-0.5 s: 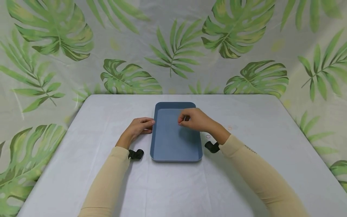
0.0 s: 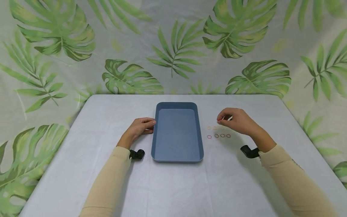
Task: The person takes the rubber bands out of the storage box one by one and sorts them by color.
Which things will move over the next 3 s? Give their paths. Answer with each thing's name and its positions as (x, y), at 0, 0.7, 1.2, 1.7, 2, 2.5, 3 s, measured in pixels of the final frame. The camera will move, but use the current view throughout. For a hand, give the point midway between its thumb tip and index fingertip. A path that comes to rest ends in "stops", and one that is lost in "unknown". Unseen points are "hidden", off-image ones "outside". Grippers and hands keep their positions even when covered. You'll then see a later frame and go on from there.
pink rubber band: (219, 122) (244, 133) (237, 137) (235, 136) stops
right hand: (220, 122) (243, 133) (237, 137) (235, 136) stops

